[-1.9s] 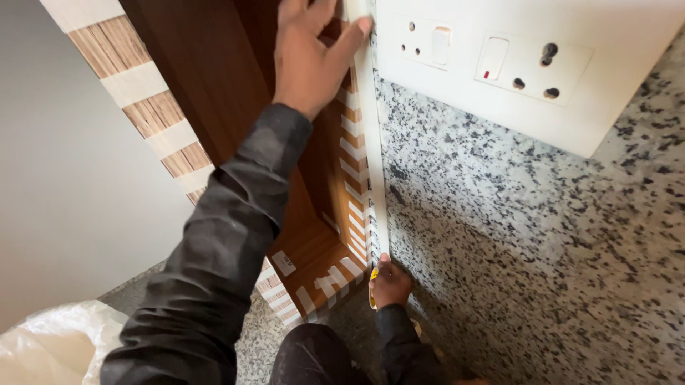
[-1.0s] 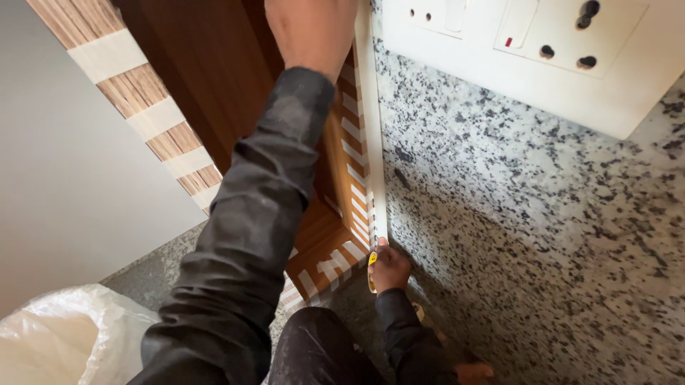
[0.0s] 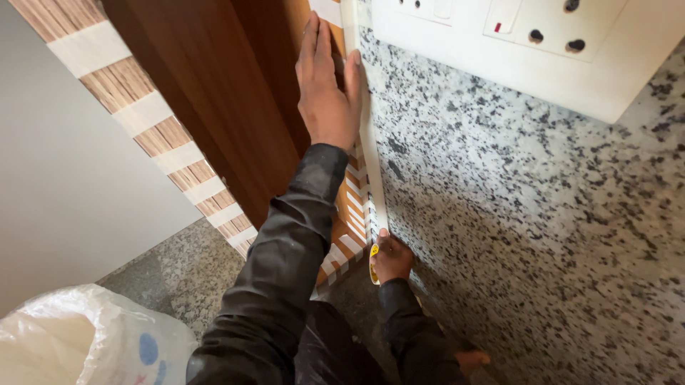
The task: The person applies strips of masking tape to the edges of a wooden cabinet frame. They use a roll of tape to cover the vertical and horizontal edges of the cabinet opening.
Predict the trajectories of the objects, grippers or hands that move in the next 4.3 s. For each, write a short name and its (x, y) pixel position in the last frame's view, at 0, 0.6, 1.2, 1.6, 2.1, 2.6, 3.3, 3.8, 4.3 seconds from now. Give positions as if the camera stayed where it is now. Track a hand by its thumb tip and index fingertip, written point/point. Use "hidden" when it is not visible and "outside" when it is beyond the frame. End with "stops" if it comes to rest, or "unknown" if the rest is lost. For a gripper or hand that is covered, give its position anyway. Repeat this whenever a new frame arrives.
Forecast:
left hand: (355, 57)/(321, 24) (357, 90)/(330, 61) (347, 52)/(312, 16) outside (347, 55)/(313, 23) (359, 107)/(335, 86) (354, 70)/(318, 38) (363, 128)/(332, 98) (361, 117)/(327, 91)
right hand: (382, 231)/(373, 246) (380, 232)/(372, 248) (380, 232)/(373, 248) (380, 232)/(373, 250) (380, 230)/(373, 247) (370, 219)/(364, 233) (369, 221)/(364, 232) (371, 222)/(365, 234) (373, 224)/(367, 237)

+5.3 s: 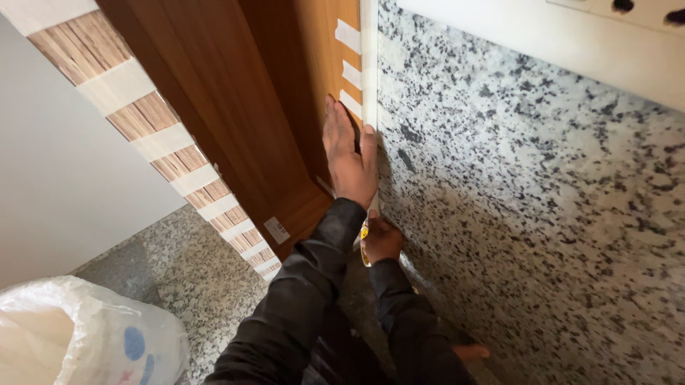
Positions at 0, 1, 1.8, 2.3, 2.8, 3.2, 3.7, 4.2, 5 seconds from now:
roll of masking tape with yellow core: (365, 245) (356, 249) (370, 277) (378, 294) (358, 272) (357, 278) (359, 285) (362, 291) (397, 353)
left hand: (367, 129)/(336, 102) (346, 164)/(366, 131) (354, 202)/(358, 187) (358, 204)/(357, 190) (352, 217)/(358, 197) (354, 252)/(359, 235) (366, 263)/(365, 252) (375, 267)/(378, 265) (367, 291)/(364, 286)
right hand: (371, 211)/(363, 225) (363, 214)/(356, 232) (370, 228)/(367, 236) (380, 267)/(379, 273) (365, 238)/(368, 253) (365, 242)/(368, 252) (368, 246)/(372, 248) (370, 241)/(372, 238) (401, 316)/(397, 325)

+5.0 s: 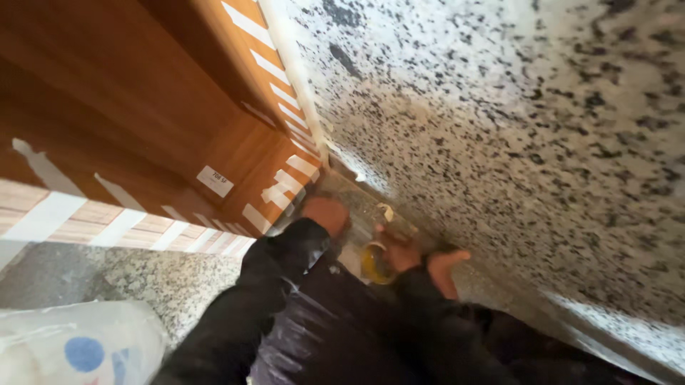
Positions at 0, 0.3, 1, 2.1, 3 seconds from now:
left hand: (336, 213)/(332, 208) (326, 157)/(312, 161) (315, 133)/(308, 143) (296, 88)/(268, 86) (276, 17)/(238, 9)

